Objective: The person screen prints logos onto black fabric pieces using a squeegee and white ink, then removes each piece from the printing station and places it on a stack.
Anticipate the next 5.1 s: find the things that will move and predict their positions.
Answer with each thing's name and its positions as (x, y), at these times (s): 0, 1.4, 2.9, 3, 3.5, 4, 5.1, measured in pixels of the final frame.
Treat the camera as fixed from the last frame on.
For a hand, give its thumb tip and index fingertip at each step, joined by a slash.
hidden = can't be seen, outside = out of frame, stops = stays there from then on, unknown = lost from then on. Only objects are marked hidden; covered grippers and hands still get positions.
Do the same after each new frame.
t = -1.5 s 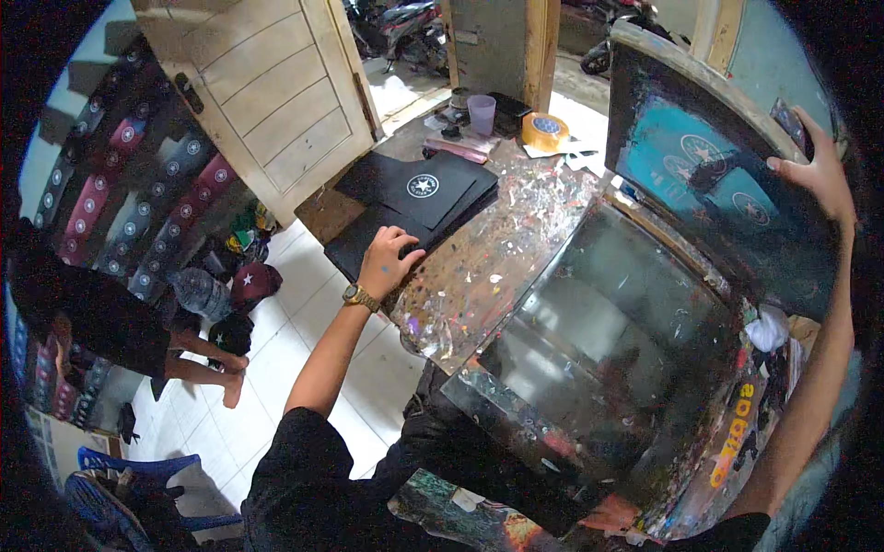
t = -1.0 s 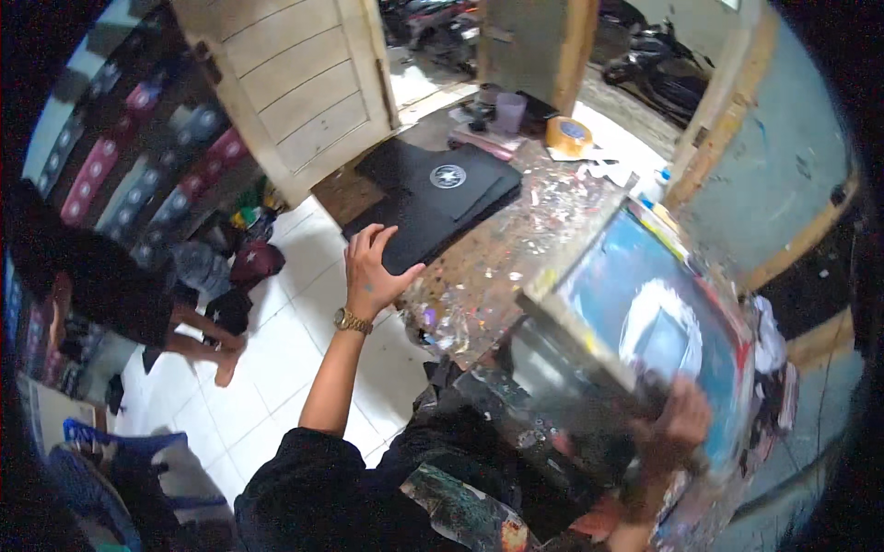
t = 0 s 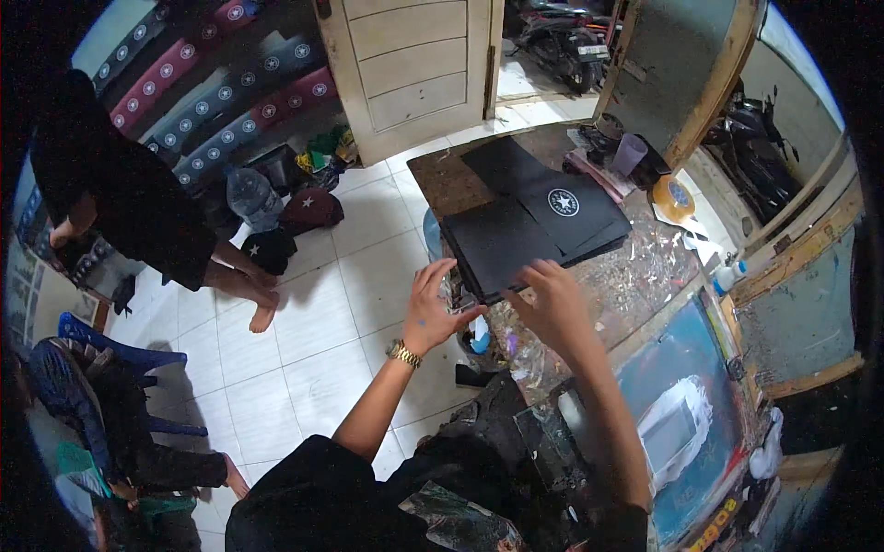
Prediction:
stack of blank black fabric pieces: (497, 246) (488, 243) (606, 240) (613, 235) (589, 260) (562, 232) (493, 249)
left hand: (483, 309)/(454, 261) (479, 310)/(464, 267) (565, 309)/(562, 277) (567, 300)/(561, 277) (550, 297)/(543, 287) (576, 341)/(556, 286) (494, 330)/(483, 292)
right hand: (509, 297)/(523, 284) (490, 275)/(490, 258) (580, 338)/(612, 313) (589, 333)/(621, 314) (568, 342)/(609, 332) (542, 353)/(574, 317) (615, 478)/(674, 471)

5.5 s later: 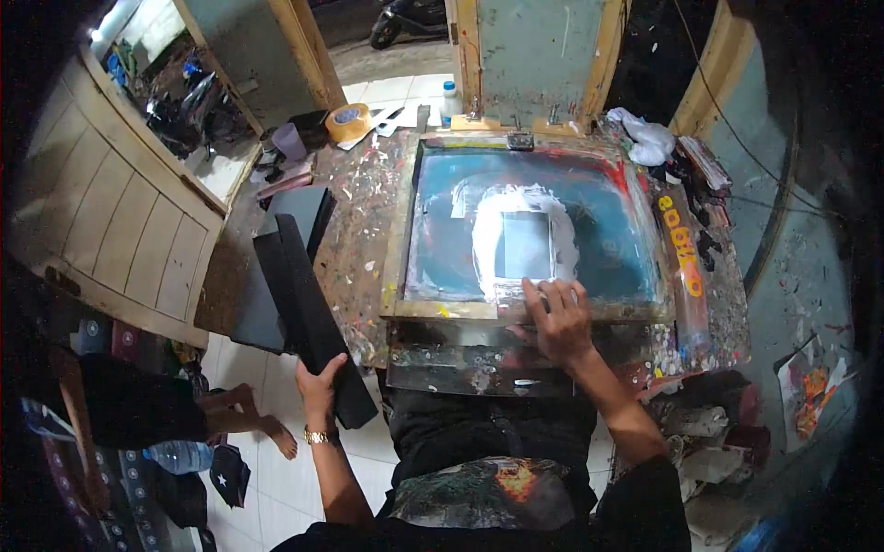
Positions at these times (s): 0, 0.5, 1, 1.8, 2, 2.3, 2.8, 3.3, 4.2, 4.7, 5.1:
wooden screen printing frame with blue mesh: (532, 228) (519, 142) (525, 71) (519, 74) stops
small squeegee: (532, 298) (537, 94) hidden hidden hidden hidden hidden hidden hidden hidden hidden
stack of blank black fabric pieces: (309, 317) (362, 296) (500, 218) (516, 228) (519, 226) (514, 227) (514, 227) (520, 224) stops
left hand: (343, 356)/(325, 348) (375, 337)/(344, 308) (518, 240)/(473, 221) (474, 230)/(471, 205) (528, 230)/(473, 202) (554, 248)/(491, 195) (550, 247)/(493, 191) (519, 295)/(455, 234) (501, 305)/(465, 249) (549, 253)/(480, 197) (553, 243)/(485, 191)
right hand: (519, 321)/(526, 281) (526, 157)/(534, 76) (527, 24)/outside (511, 6)/outside (506, 1)/outside (504, 1)/outside outside outside outside outside outside

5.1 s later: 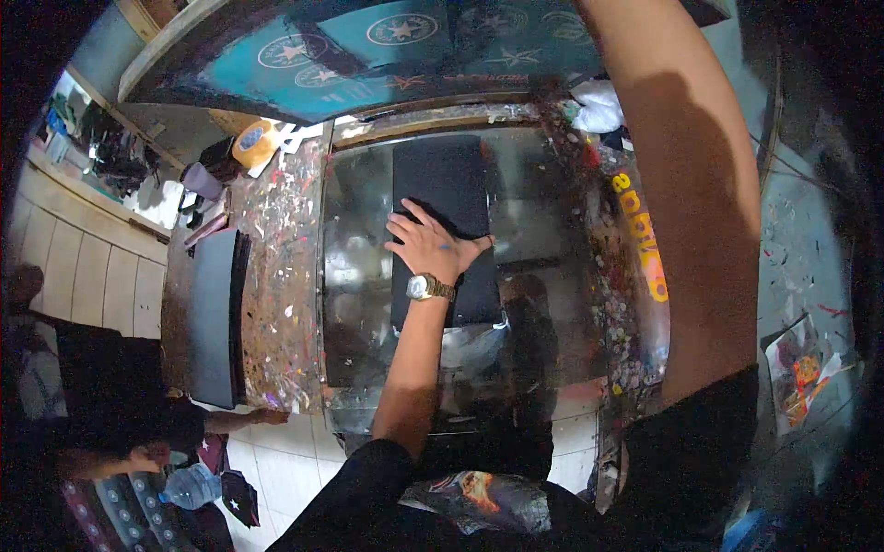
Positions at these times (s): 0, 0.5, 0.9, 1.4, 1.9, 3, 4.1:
wooden screen printing frame with blue mesh: (414, 50) (410, 53) (411, 54) (409, 52) (428, 227) (453, 250) (458, 247)
small squeegee: hidden hidden hidden hidden (421, 308) (435, 199) (438, 214)
left hand: (488, 245)/(399, 201) (485, 243)/(396, 206) (485, 244)/(398, 206) (489, 242)/(398, 208) (371, 354)/(317, 301) (403, 371)/(378, 350) (402, 367)/(378, 347)
right hand: outside outside outside outside (415, 349)/(435, 285) (429, 209)/(438, 185) (431, 220)/(444, 202)

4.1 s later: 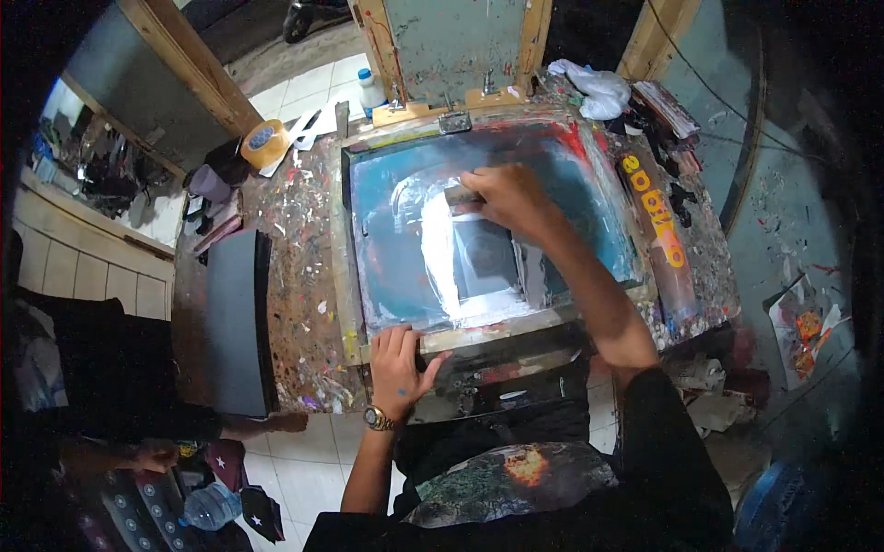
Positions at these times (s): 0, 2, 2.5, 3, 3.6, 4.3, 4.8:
wooden screen printing frame with blue mesh: (490, 232) (425, 41) hidden hidden (485, 237) stops
small squeegee: (470, 201) hidden hidden hidden (475, 270) (461, 191) (459, 190)
left hand: (445, 354)/(419, 337) (228, 291)/(205, 290) (438, 304)/(426, 246) (439, 301)/(419, 236) (440, 358)/(409, 335) (443, 359)/(415, 346) (442, 356)/(414, 346)
right hand: (463, 208)/(475, 190) outside unknown

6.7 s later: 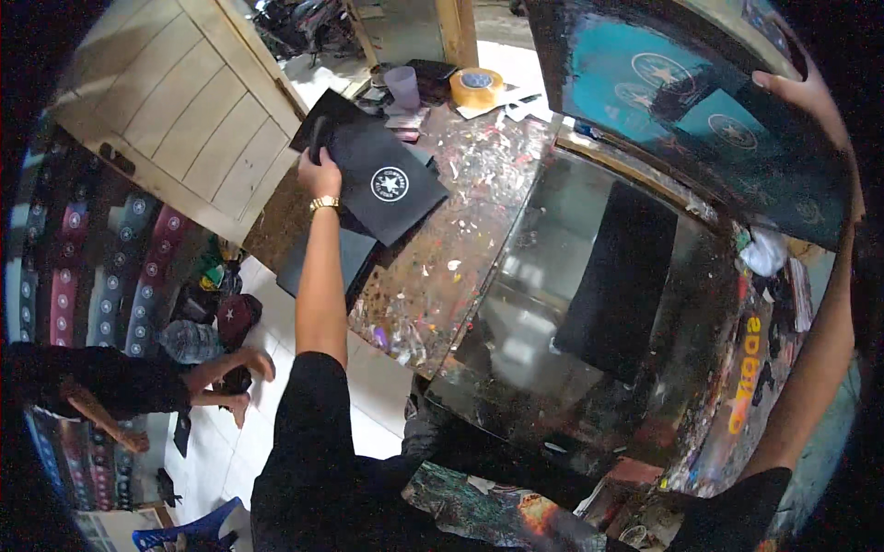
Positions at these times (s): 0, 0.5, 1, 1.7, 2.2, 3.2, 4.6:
wooden screen printing frame with blue mesh: hidden (736, 142) (746, 164) (652, 304) (647, 305) (646, 296) (644, 309)
small squeegee: hidden hidden hidden (619, 351) (652, 258) (687, 322) (612, 338)
black fabric piece with white star logo: (373, 172) (343, 90) stops
left hand: (321, 145)/(306, 145) (577, 326)/(602, 273) (578, 328)/(605, 272) (543, 372)/(542, 335) (545, 374)/(540, 345) stops

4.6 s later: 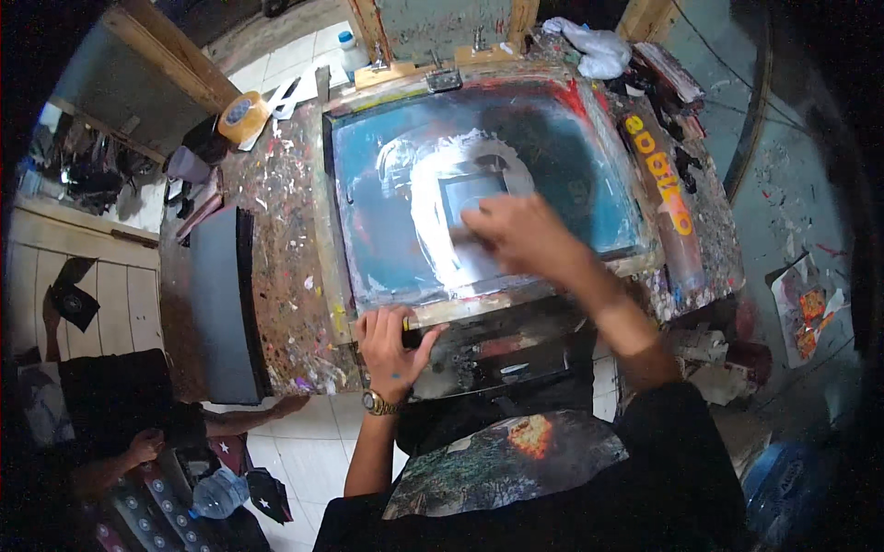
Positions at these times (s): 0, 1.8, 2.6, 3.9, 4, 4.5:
wooden screen printing frame with blue mesh: (483, 197) hidden (483, 167) (486, 198) stops
small squeegee: (472, 248) hidden (488, 248) (456, 155) (455, 143) (486, 277)
left hand: (438, 326)/(411, 315) (400, 254)/(374, 208) (418, 303)/(361, 246) (433, 325)/(413, 303) stops

